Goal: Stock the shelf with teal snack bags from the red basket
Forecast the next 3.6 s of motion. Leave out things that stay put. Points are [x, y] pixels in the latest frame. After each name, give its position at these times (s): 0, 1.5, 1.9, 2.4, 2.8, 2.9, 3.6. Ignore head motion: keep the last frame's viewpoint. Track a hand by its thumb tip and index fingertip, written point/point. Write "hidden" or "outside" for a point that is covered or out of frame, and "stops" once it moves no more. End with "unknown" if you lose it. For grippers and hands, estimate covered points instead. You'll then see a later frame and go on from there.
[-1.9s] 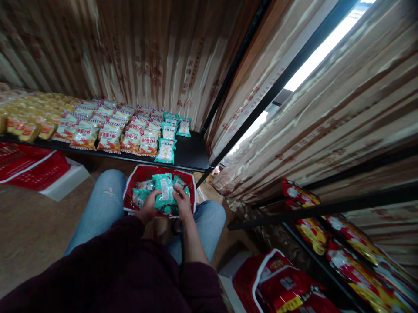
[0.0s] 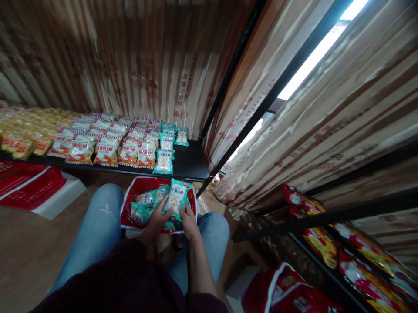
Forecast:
teal snack bag: [178, 199] [190, 177] [192, 166] [193, 157] [192, 155] [192, 154] [200, 141]
left hand: [172, 210]/[169, 197] [181, 185]/[181, 180] [185, 175]/[185, 168] unknown

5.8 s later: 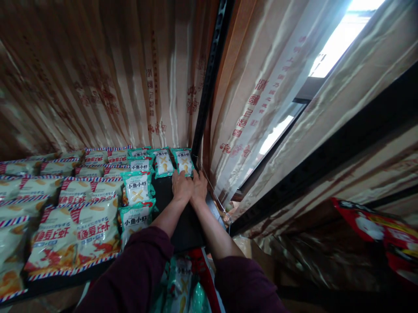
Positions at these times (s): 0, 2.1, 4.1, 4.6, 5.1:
pile of teal snack bags: [181, 285] [181, 285] [151, 289] [130, 312] outside
left hand: [187, 178]/[187, 173] outside outside unknown
right hand: [191, 180]/[193, 171] outside [182, 312]/[186, 289] outside outside

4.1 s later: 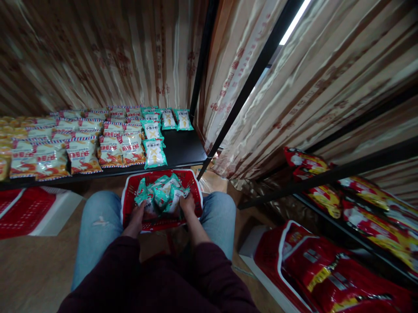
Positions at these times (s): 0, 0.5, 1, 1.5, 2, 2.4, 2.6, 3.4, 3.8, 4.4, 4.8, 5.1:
teal snack bag: hidden hidden hidden [162, 191] [162, 192] [165, 193] [164, 196] [165, 198] [164, 197] [162, 199] [160, 200] [158, 201]
pile of teal snack bags: [163, 195] [154, 199] [157, 196] [151, 197] [147, 199] [142, 201] stops
right hand: [182, 195]/[184, 189] [165, 201]/[165, 195] [175, 192]/[171, 191] [167, 204]/[160, 208] [170, 198]/[169, 190] [169, 196]/[169, 194] [171, 194]/[172, 194] [173, 194]/[169, 193] [169, 200]/[169, 191] [172, 200]/[169, 192] [171, 201]/[168, 195] [169, 202]/[166, 197]

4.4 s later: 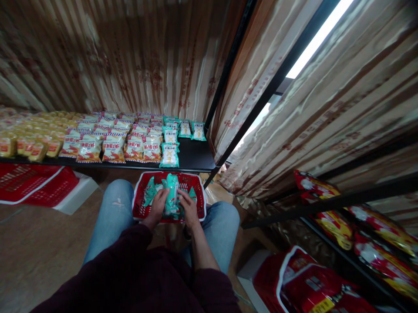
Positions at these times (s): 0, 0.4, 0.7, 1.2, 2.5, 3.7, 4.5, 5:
teal snack bag: [171, 195] [169, 195] [167, 196] [169, 195] [181, 193] [191, 182] [193, 169] [195, 163]
left hand: [169, 190]/[171, 193] [171, 193]/[170, 190] [167, 195]/[169, 195] [168, 193]/[171, 192] [178, 198]/[178, 188] [182, 189]/[186, 181] [184, 178]/[187, 170] [186, 173]/[189, 164]
right hand: [180, 197]/[178, 190] [178, 198]/[176, 192] [177, 198]/[175, 194] [177, 199]/[175, 194] [185, 195]/[189, 188] [198, 186]/[196, 185] [199, 174]/[199, 172] [201, 168]/[199, 167]

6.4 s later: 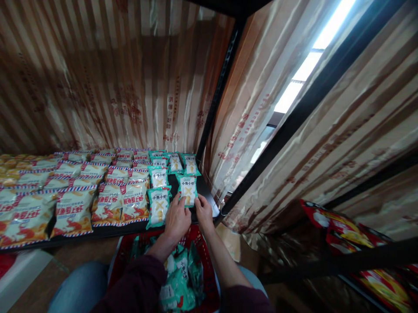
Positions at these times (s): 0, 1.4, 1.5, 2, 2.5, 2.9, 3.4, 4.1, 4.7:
teal snack bag: [187, 190] [180, 174] [181, 174] [178, 173] [178, 174] stops
left hand: [185, 209]/[186, 197] [183, 192]/[183, 185] [184, 192]/[184, 184] [184, 192]/[185, 183] [183, 190]/[183, 183] [184, 190]/[184, 182] [184, 191]/[187, 184] [190, 237]/[193, 221] [162, 294]/[161, 276]
right hand: [196, 198]/[194, 194] [190, 181]/[188, 177] [190, 180]/[188, 177] [188, 178]/[185, 175] [185, 179]/[184, 176] [185, 180]/[184, 176] [186, 183]/[186, 176] [194, 219]/[187, 212] [169, 283]/[167, 264]

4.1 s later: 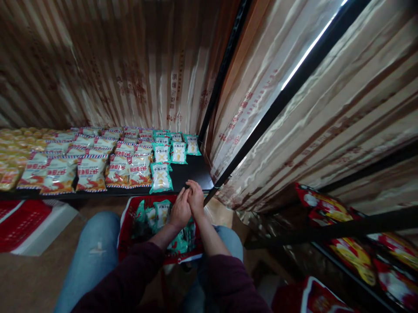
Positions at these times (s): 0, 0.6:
left hand: [186, 201]/[190, 190] [162, 240]/[162, 229]
right hand: [191, 189]/[185, 184] [168, 233]/[167, 221]

